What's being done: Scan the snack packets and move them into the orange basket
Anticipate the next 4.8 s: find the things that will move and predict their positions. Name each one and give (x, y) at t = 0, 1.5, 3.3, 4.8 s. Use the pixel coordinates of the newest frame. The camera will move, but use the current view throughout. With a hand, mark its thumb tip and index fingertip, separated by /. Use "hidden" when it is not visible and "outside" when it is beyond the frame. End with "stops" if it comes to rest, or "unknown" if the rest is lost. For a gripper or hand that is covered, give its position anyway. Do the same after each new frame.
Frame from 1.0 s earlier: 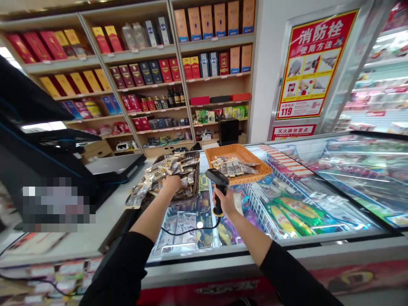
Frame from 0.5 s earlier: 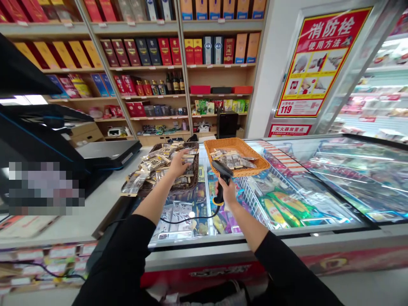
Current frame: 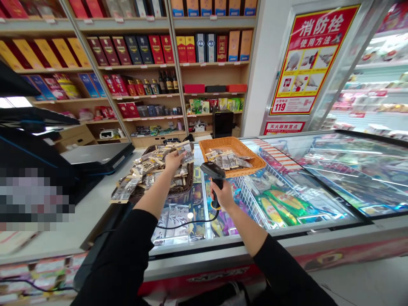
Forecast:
clear snack packet: (186, 152) (224, 155) hidden hidden
left hand: (189, 152)/(187, 155) (228, 162)/(222, 163) (182, 159)/(178, 155) (180, 158)/(176, 154)

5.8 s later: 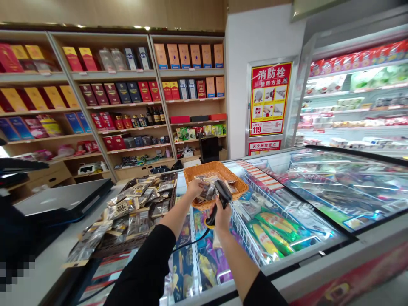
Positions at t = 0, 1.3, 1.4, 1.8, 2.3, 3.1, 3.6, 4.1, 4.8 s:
black barcode scanner: (220, 199) (206, 207) (206, 206) (204, 207) (192, 216) (203, 208) (223, 199) (216, 201) (193, 219)
clear snack packet: hidden (162, 202) (161, 198) (166, 204) (165, 196) (165, 191) (203, 186) hidden hidden
left hand: (208, 189)/(207, 186) (166, 200)/(158, 196) (166, 198)/(159, 194) (170, 204)/(169, 194) (163, 194)/(159, 192) (165, 189)/(161, 191) (204, 191)/(200, 191) (179, 190)/(174, 188) (145, 211)/(144, 201)
right hand: (217, 196)/(217, 204) (200, 209)/(203, 215) (200, 209)/(202, 217) (198, 210)/(201, 221) (186, 223)/(189, 228) (198, 210)/(199, 212) (221, 196)/(219, 201) (212, 200)/(211, 205) (190, 220)/(190, 221)

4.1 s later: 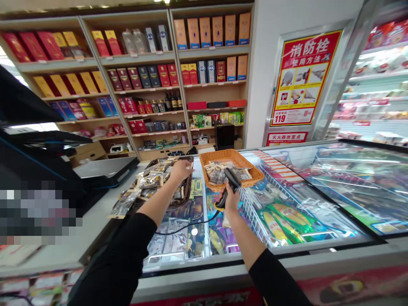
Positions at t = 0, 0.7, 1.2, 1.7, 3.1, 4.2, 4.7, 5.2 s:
black barcode scanner: (229, 184) (207, 197) (208, 195) (207, 192) (237, 183) (220, 190) (220, 190) (211, 190)
clear snack packet: hidden (154, 180) (170, 165) (185, 172) (226, 165) hidden hidden hidden
clear snack packet: (125, 203) (125, 203) (125, 203) (125, 203) (125, 203) (135, 196) (143, 180) (187, 170)
left hand: (195, 171)/(190, 168) (165, 185)/(164, 177) (174, 162)/(175, 163) (185, 170)/(185, 171) (227, 166)/(226, 166) (142, 197)/(143, 196) (156, 181)/(154, 179) (196, 169)/(195, 169)
right hand: (226, 182)/(224, 187) (204, 197)/(204, 198) (205, 195)/(204, 196) (202, 198)/(203, 201) (235, 180)/(233, 185) (215, 190)/(217, 196) (215, 190)/(216, 197) (207, 194)/(208, 199)

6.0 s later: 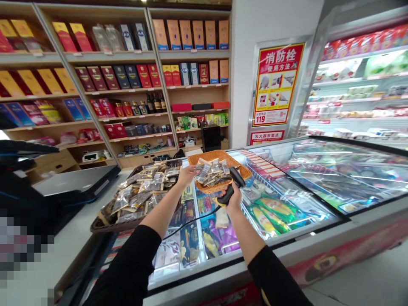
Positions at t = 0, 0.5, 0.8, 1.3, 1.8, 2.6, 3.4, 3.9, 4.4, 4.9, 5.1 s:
black barcode scanner: (233, 182) (240, 179) (232, 181) (198, 190) (199, 191) (211, 190) (209, 192) (230, 179) (233, 176) stops
clear snack packet: (200, 170) (222, 170) hidden hidden hidden hidden hidden hidden hidden hidden hidden
clear snack packet: hidden hidden hidden (128, 195) (148, 185) (178, 169) (184, 172) (208, 173) (212, 166) hidden hidden
left hand: (200, 171)/(199, 168) (222, 176)/(221, 174) (200, 174)/(199, 171) (126, 199)/(123, 197) unknown
right hand: (232, 180)/(229, 182) (240, 178)/(236, 182) (233, 180)/(231, 182) (191, 193)/(194, 195) (196, 194)/(198, 193) (206, 193)/(207, 198) (204, 195)/(207, 201) (227, 178)/(226, 179) (231, 175)/(230, 178) stops

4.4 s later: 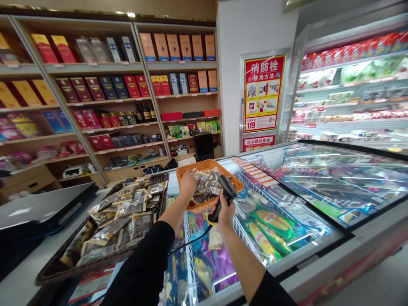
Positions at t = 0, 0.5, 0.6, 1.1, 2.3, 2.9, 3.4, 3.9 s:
black barcode scanner: (224, 194) (224, 193) (223, 194) (215, 198) (205, 209) (205, 210) (191, 218) hidden
clear snack packet: hidden hidden hidden hidden (122, 213) (140, 192) (164, 193) (166, 196)
left hand: (199, 180)/(199, 173) (206, 193)/(210, 179) (203, 185)/(207, 176) (185, 181)/(187, 175) (133, 211)/(127, 214) (144, 192)/(142, 197) (162, 192)/(158, 200) (163, 193)/(158, 201)
right hand: (221, 193)/(220, 196) (221, 193)/(221, 195) (220, 193)/(220, 195) (211, 198)/(211, 202) (199, 213)/(202, 216) (198, 213)/(200, 220) (186, 228)/(190, 230) unknown

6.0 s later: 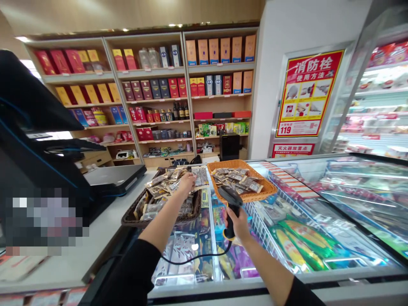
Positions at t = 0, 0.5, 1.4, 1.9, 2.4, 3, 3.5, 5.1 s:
black barcode scanner: (231, 205) (230, 205) (220, 197) (249, 194) (256, 194) (246, 196) (234, 203) (252, 194)
clear snack packet: (200, 177) (202, 183) (205, 181) (209, 185) (235, 186) hidden hidden hidden
clear snack packet: hidden hidden hidden hidden hidden (196, 175) (180, 176) (216, 179)
left hand: (198, 175)/(195, 177) (202, 181)/(199, 180) (206, 185)/(204, 178) (206, 185)/(205, 181) (233, 187)/(234, 184) (200, 179)/(198, 178) (183, 179)/(183, 180) (216, 177)/(215, 178)
right hand: (226, 206)/(227, 216) (225, 208)/(222, 211) (215, 198)/(216, 205) (245, 194)/(244, 196) (254, 192)/(252, 196) (243, 196)/(243, 200) (231, 204)/(231, 207) (249, 193)/(246, 195)

